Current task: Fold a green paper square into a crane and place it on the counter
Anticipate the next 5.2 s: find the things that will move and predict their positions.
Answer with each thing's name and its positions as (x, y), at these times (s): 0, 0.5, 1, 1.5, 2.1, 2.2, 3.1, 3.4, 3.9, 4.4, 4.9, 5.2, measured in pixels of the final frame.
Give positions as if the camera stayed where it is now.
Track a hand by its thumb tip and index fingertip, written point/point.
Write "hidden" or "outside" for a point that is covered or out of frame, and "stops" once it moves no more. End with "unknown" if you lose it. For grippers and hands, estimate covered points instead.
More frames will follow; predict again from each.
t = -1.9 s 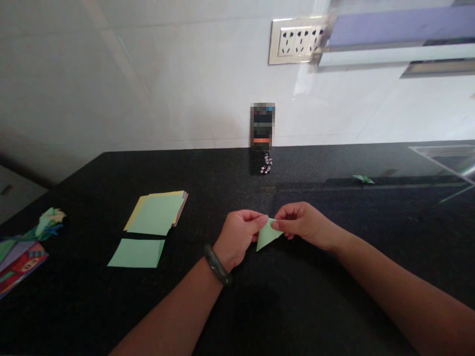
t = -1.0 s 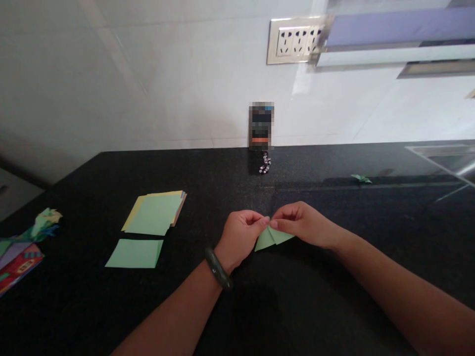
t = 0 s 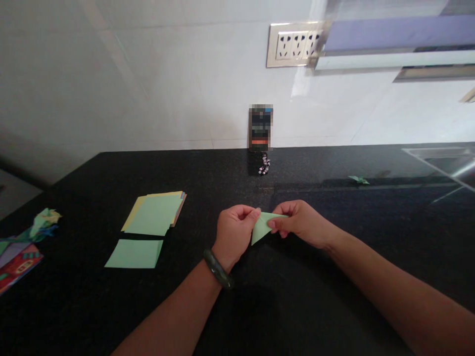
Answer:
folded green origami paper: (263, 224) (261, 219) (269, 215) (266, 217) (266, 219) (266, 219) (265, 218) (265, 218) (269, 215) (280, 220) stops
left hand: (260, 210)/(260, 217) (256, 205)/(254, 211) (259, 209)/(263, 212) (260, 209)/(269, 214) (259, 210)/(268, 214) (259, 210)/(268, 215) (259, 210)/(268, 214) (259, 210)/(268, 213) (261, 207)/(263, 211) (263, 210)/(274, 217) (266, 216)/(278, 221) (266, 219)/(279, 224)
right hand: (268, 226)/(275, 227) (276, 201)/(270, 201) (279, 205)/(271, 201) (272, 218)/(267, 209) (271, 220)/(266, 211) (271, 221)/(267, 211) (271, 227)/(265, 211) (271, 227)/(265, 211) (270, 222)/(265, 205) (275, 216)/(271, 217) (273, 221)/(272, 219) (273, 223)/(273, 220)

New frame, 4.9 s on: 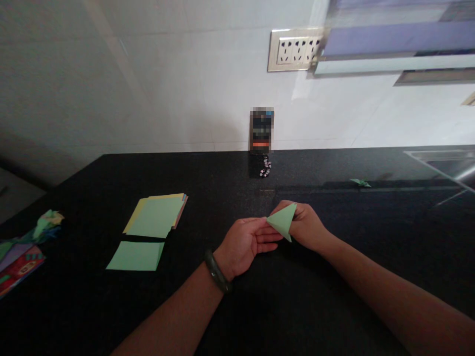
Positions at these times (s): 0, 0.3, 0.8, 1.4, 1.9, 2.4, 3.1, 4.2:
folded green origami paper: (283, 221) (283, 221) (282, 227) (277, 226) (274, 224) (273, 221) (277, 227) (271, 209)
left hand: (267, 219)/(280, 224) (267, 221)/(281, 227) (266, 213)/(276, 226) (268, 216)/(270, 219) (267, 213)/(266, 218) (267, 214)/(267, 219) (271, 218)/(269, 225) (275, 221)/(272, 228)
right hand: (274, 224)/(274, 222) (274, 226)/(275, 223) (279, 221)/(271, 222) (276, 221)/(276, 217) (276, 215)/(276, 212) (272, 216)/(277, 220) (272, 217)/(274, 221) (270, 212)/(274, 223)

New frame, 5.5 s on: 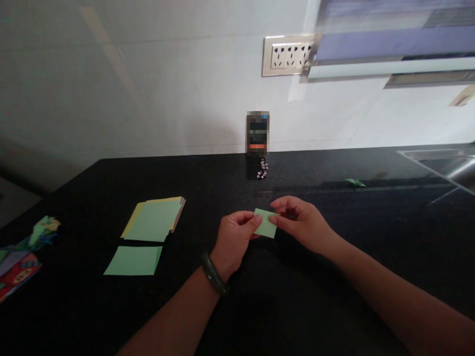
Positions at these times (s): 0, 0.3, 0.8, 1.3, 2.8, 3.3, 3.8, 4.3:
folded green origami paper: (266, 222) (260, 217) (257, 216) (256, 214) (266, 223) (266, 223) (265, 225) (263, 226)
left hand: (264, 217)/(264, 219) (259, 213)/(256, 212) (259, 213)/(255, 210) (257, 212)/(255, 210) (262, 214)/(267, 216) (261, 214)/(266, 215) (257, 216)/(264, 217) (263, 215)/(262, 220)
right hand: (273, 219)/(273, 212) (268, 219)/(273, 217) (271, 222)/(264, 208) (271, 223)/(262, 207) (273, 216)/(267, 214) (272, 222)/(265, 219) (275, 229)/(261, 228) (272, 231)/(259, 230)

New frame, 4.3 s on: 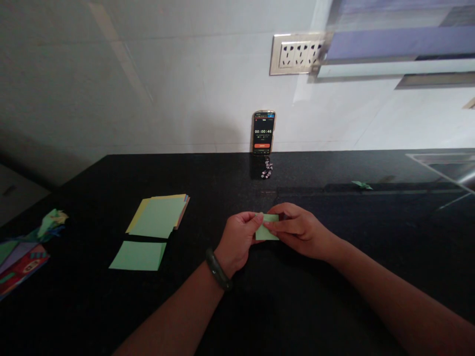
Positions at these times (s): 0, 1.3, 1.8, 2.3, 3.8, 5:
folded green origami paper: (267, 226) (267, 227) (279, 221) (269, 221) (269, 215) (271, 217)
left hand: (268, 215)/(266, 220) (267, 216)/(267, 217) (277, 228)/(274, 233) (272, 223)/(271, 227) (269, 227)/(276, 217) (277, 231)/(281, 225)
right hand: (276, 231)/(263, 230) (265, 229)/(275, 232) (278, 210)/(277, 210) (283, 219)/(276, 212) (282, 220)/(274, 221) (279, 219)/(278, 220)

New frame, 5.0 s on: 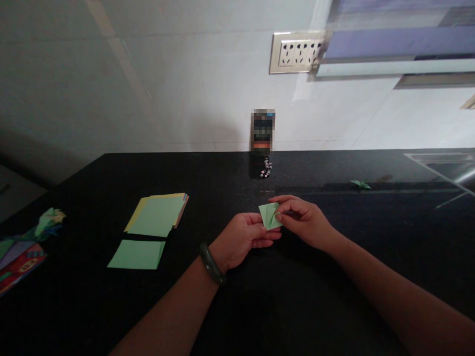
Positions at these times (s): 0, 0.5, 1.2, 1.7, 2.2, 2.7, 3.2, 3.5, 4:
left hand: (276, 229)/(280, 223) (277, 230)/(283, 224) (278, 226)/(278, 222) (274, 226)/(277, 223) (273, 222)/(276, 224) (271, 222)/(275, 223) (269, 221)/(274, 223) (273, 220)/(278, 225) (275, 228)/(278, 232)
right hand: (278, 217)/(277, 218) (278, 214)/(277, 219) (277, 214)/(275, 219) (277, 213)/(276, 219) (276, 215)/(275, 222) (276, 215)/(275, 219) (275, 209)/(275, 209) (269, 216)/(277, 222) (270, 213)/(281, 221)

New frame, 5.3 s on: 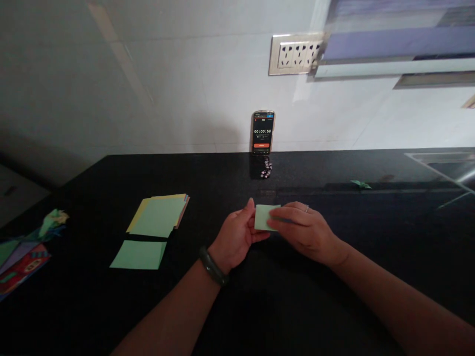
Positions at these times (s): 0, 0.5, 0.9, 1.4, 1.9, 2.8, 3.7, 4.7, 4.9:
folded green origami paper: (266, 218) (263, 212) (264, 211) (267, 209) (269, 209) (269, 212) (266, 212) (270, 213) (274, 211)
left hand: (254, 200)/(268, 212) (261, 213)/(261, 209) (260, 217)/(260, 210) (263, 219)/(269, 210) (268, 222)/(275, 208) (276, 225)/(277, 217) (275, 221)/(275, 218) (274, 224)/(276, 229) (280, 234)/(280, 226)
right hand: (282, 228)/(269, 226) (276, 224)/(266, 223) (279, 220)/(271, 220) (276, 216)/(272, 217) (277, 213)/(274, 214) (277, 216)/(273, 218) (280, 204)/(276, 200) (272, 218)/(277, 221) (275, 214)/(281, 216)

